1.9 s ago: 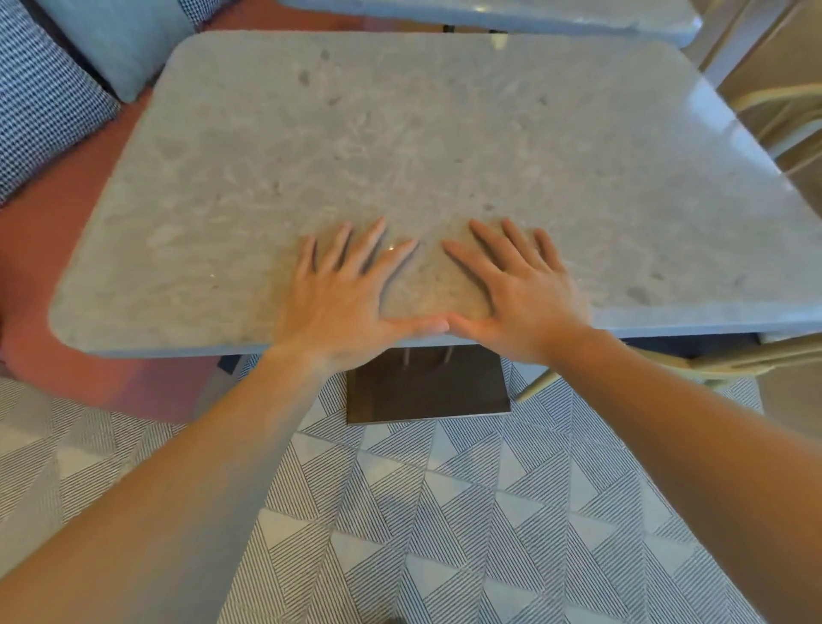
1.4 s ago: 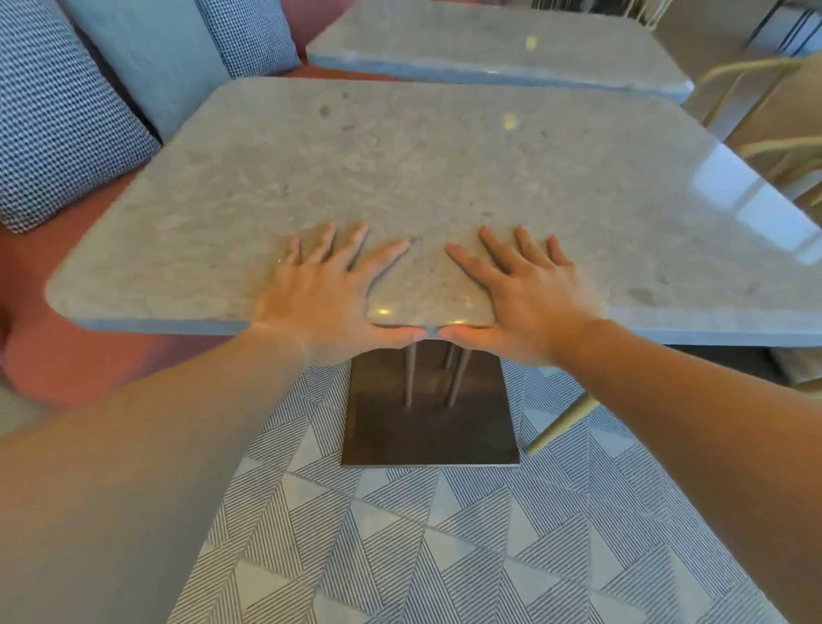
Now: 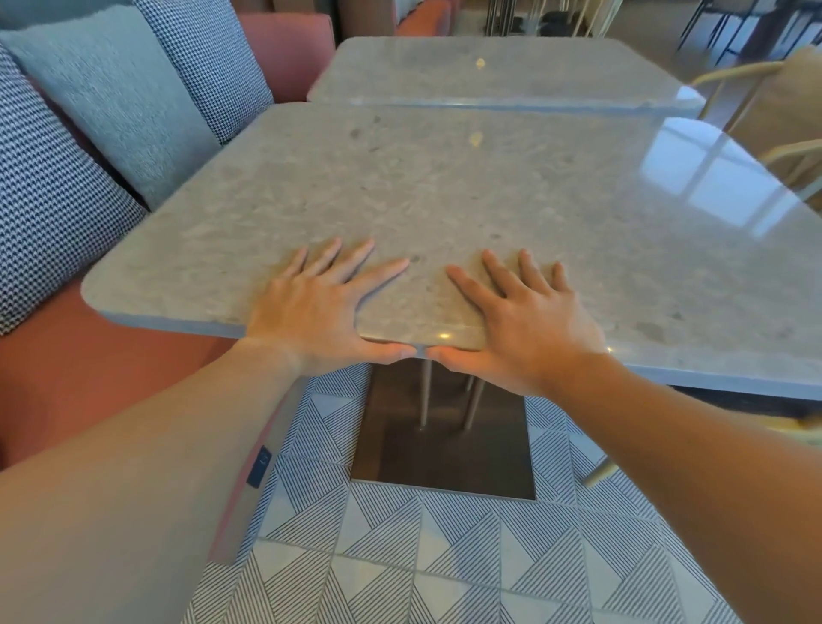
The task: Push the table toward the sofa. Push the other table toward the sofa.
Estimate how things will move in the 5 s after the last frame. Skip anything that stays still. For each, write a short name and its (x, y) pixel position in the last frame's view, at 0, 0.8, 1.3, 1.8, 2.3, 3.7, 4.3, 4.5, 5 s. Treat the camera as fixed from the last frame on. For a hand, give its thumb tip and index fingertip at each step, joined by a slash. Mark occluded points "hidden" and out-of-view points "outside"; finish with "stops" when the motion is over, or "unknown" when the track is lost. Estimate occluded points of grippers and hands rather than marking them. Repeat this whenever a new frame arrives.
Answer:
grey marble-top table: (465, 206) (490, 206) (499, 208) (500, 200) (501, 195) (504, 194) (485, 194) stops
left hand: (414, 352)/(410, 249) (516, 357)/(514, 266) (512, 354)/(514, 262) (525, 348)/(520, 254) (541, 336)/(529, 246) (565, 320)/(535, 250) unknown
right hand: (429, 348)/(450, 261) (522, 359)/(527, 269) (526, 361)/(527, 267) (529, 351)/(533, 262) (539, 337)/(540, 253) (569, 326)/(548, 256) unknown

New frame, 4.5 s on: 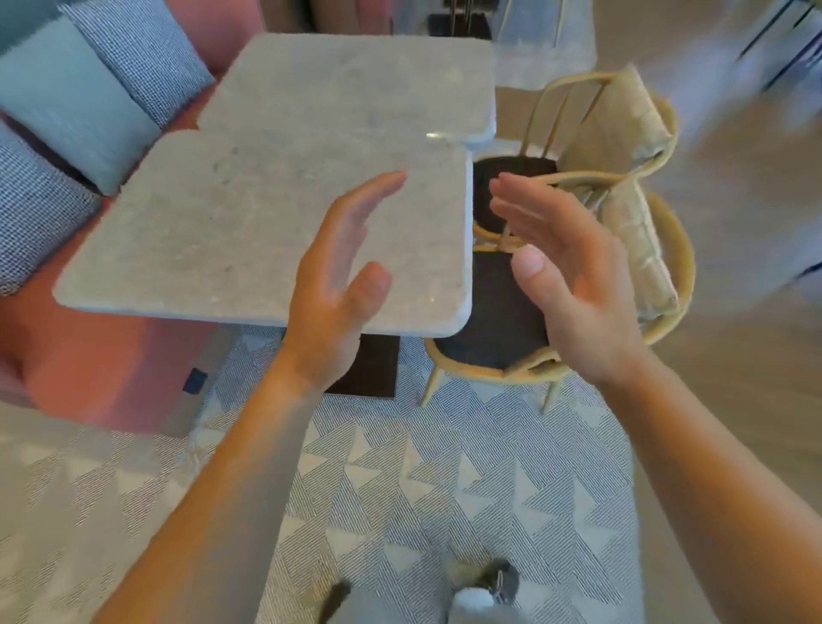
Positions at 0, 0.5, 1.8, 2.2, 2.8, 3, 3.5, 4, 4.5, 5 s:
grey marble-top table: (293, 219) (293, 219) (293, 219) (293, 219) (293, 219) (293, 219) (308, 225) (316, 221) (341, 215) (360, 209)
left hand: (391, 241)/(411, 171) (713, 127)/(627, 74) outside outside (568, 62)/(523, 86) (499, 176)/(482, 190) (443, 245)/(437, 243) (446, 235)/(437, 245) (464, 238)/(464, 239) (478, 237)/(471, 243)
right hand: (513, 235)/(499, 185) outside/(703, 95) outside outside (549, 15)/(526, 36) (486, 111)/(480, 132) (449, 159)/(441, 173) (448, 163)/(440, 175) (464, 164)/(454, 177) (476, 164)/(465, 176)

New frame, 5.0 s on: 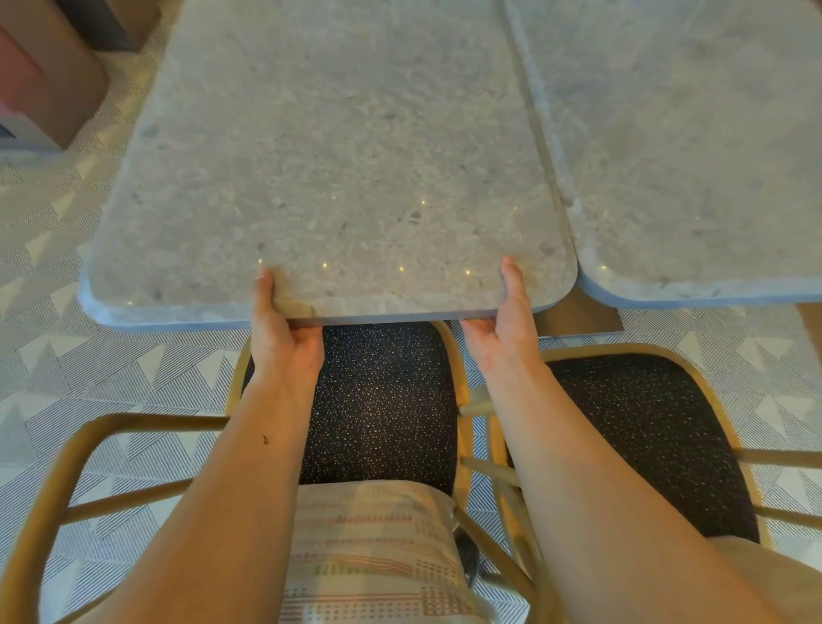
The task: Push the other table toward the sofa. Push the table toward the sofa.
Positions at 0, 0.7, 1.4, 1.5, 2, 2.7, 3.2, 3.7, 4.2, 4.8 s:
grey marble-top table: (339, 100) (343, 87) (335, 81) (335, 81) (335, 81) (335, 81) hidden hidden hidden hidden
left hand: (280, 265)/(290, 267) (278, 264)/(288, 271) (466, 130)/(436, 116) outside unknown
right hand: (495, 257)/(488, 260) (493, 257)/(485, 265) (688, 146)/(567, 160) outside/(644, 83) unknown

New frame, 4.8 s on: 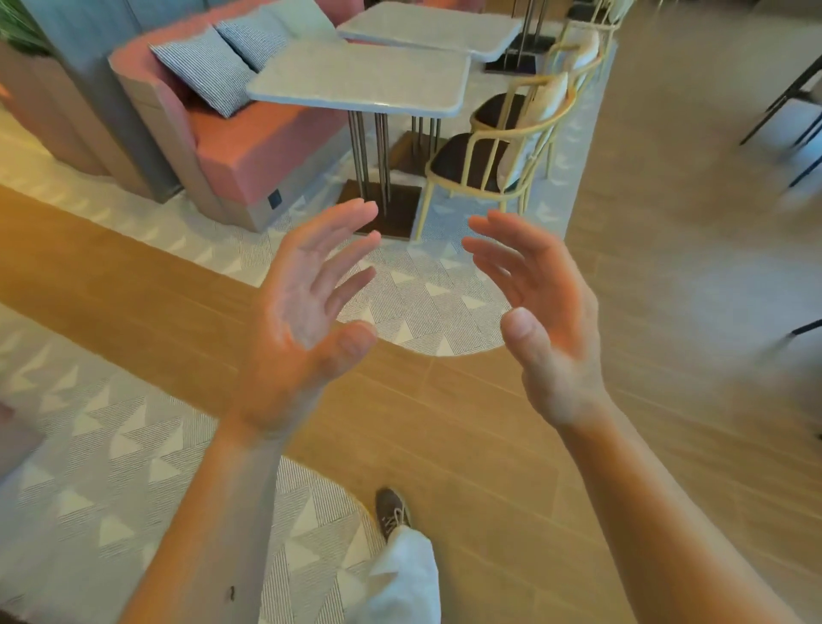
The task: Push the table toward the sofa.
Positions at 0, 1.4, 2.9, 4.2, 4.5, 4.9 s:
left hand: (369, 312)/(360, 203) outside (302, 53)/(306, 55) (325, 87)/(327, 84) (317, 100)/(319, 83) (318, 101)/(321, 83)
right hand: (507, 283)/(490, 219) outside (315, 60)/(327, 62) (320, 96)/(337, 89) (336, 106)/(355, 91) (337, 107)/(361, 97)

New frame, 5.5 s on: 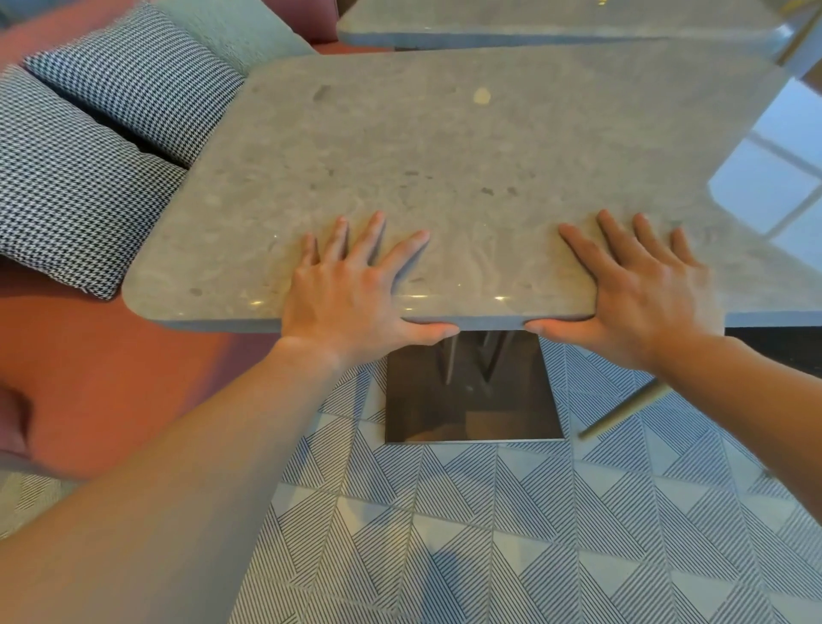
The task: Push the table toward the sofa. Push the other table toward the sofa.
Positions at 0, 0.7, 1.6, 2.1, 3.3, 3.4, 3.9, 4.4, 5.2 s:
grey marble-top table: (488, 167) (472, 149) (469, 134) (480, 129) (511, 137) (510, 134) (469, 152) stops
left hand: (461, 325)/(423, 219) (416, 289)/(400, 194) (379, 249)/(376, 168) (408, 264)/(411, 176) (550, 268)/(560, 187) (551, 267)/(558, 188) unknown
right hand: (525, 318)/(566, 237) (480, 288)/(534, 215) (438, 251)/(502, 188) (482, 255)/(529, 190) (602, 272)/(638, 209) (602, 273)/(637, 210) outside unknown

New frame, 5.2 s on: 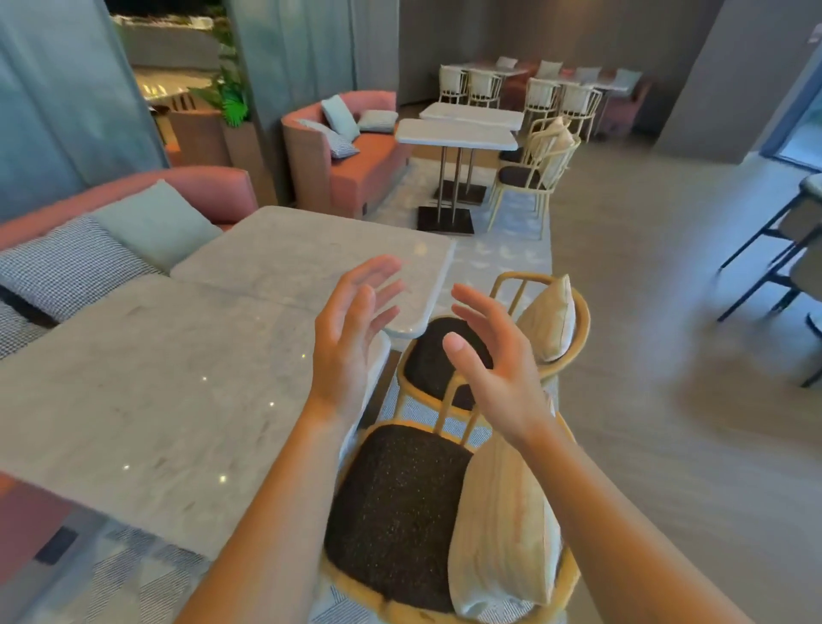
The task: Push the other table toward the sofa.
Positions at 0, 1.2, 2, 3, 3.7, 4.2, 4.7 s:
grey marble-top table: (173, 392) (173, 392) (173, 392) (197, 401) (204, 401) (210, 402) (215, 402)
left hand: (377, 275)/(394, 249) (414, 313)/(404, 302) (355, 429)/(349, 430) (302, 461)/(299, 459) unknown
right hand: (446, 328)/(453, 284) (474, 279)/(444, 269) (378, 357)/(366, 367) (354, 361)/(346, 370) unknown

